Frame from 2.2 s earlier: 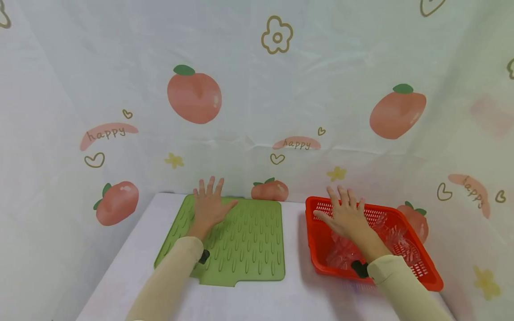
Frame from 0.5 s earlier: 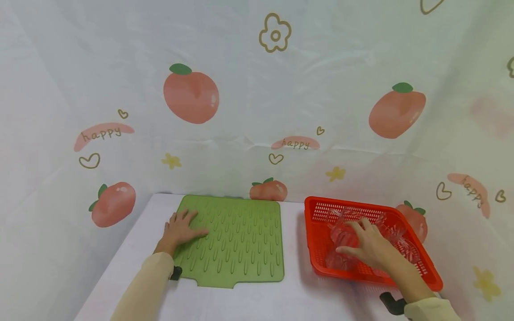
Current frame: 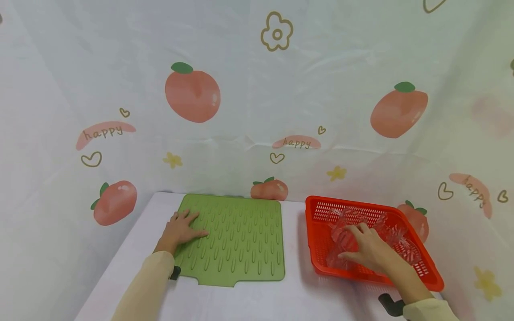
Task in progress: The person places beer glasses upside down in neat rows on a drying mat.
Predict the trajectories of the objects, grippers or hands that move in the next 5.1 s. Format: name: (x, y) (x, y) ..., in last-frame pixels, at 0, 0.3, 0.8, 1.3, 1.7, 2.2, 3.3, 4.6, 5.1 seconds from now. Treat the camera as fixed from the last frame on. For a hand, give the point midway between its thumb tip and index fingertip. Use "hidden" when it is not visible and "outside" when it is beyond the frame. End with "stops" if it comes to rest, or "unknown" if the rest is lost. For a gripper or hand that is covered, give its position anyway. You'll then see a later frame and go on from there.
clear ribbed beer glass: (344, 252) (344, 251) (344, 242) (343, 226) (333, 211) (319, 200) (270, 204) (227, 208) (219, 208)
right hand: (341, 247) (342, 247) (344, 234) (346, 218) (345, 205) (335, 198) (287, 204) (242, 207) (233, 208)

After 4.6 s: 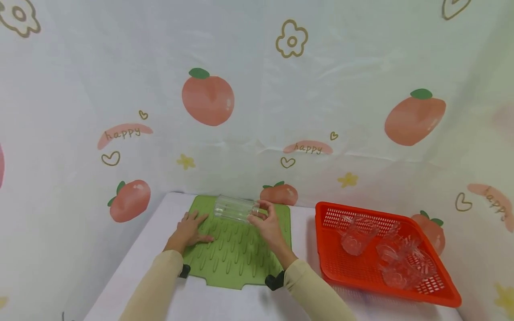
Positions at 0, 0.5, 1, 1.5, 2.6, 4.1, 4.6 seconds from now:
clear ribbed beer glass: (238, 210) (230, 210) (224, 210) (225, 211) (221, 209) (224, 206) (223, 199)
left hand: (207, 228) (203, 222) (199, 200) (205, 201) (215, 201) (188, 233) (189, 236)
right hand: (252, 210) (243, 210) (238, 212) (236, 211) (224, 218) (218, 214) (217, 209)

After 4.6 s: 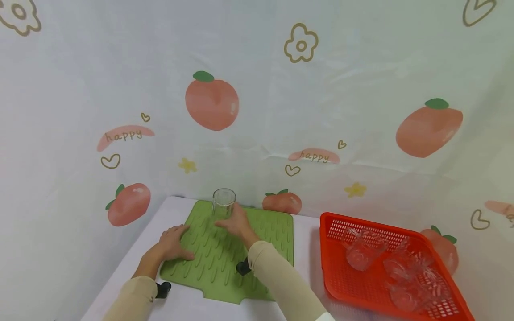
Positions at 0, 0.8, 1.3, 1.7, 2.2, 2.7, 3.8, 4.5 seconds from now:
right hand: (218, 216) (214, 216) (213, 217) (213, 217) (216, 218) (219, 219) (231, 221) (268, 221)

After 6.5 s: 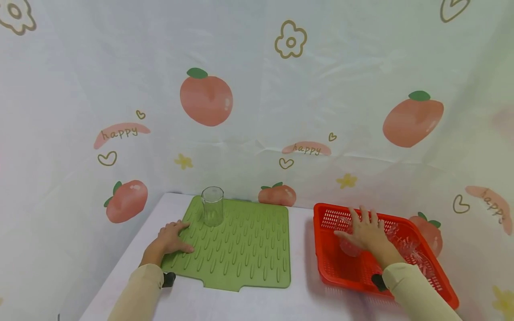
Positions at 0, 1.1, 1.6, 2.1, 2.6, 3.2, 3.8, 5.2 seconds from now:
clear beer glass with handle: (354, 242) (356, 240) (352, 229) (350, 220) (335, 209) (307, 209) (283, 214) (262, 219)
right hand: (342, 223) (352, 233) (353, 222) (355, 213) (344, 207) (320, 208) (294, 212) (270, 219)

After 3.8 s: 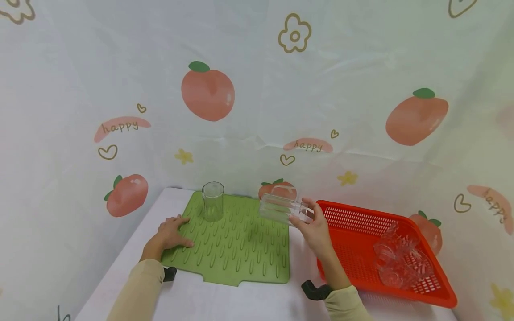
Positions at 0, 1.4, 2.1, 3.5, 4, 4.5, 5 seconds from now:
clear beer glass with handle: (284, 210) (262, 215) (260, 216) (252, 215) (249, 219) (247, 219) (257, 212)
right hand: (294, 208) (271, 215) (268, 217) (260, 219) (248, 222) (245, 222) (254, 215)

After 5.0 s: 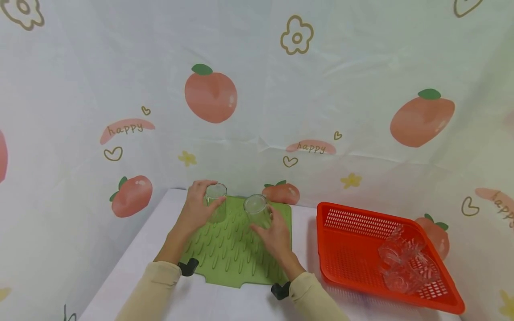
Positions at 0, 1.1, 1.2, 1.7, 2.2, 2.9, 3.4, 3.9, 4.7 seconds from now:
left hand: (218, 191) (191, 219) (192, 220) (196, 227) stops
right hand: (257, 217) (264, 211) (264, 210) (262, 209) (261, 211) (265, 209) (268, 206) (271, 205) (297, 207)

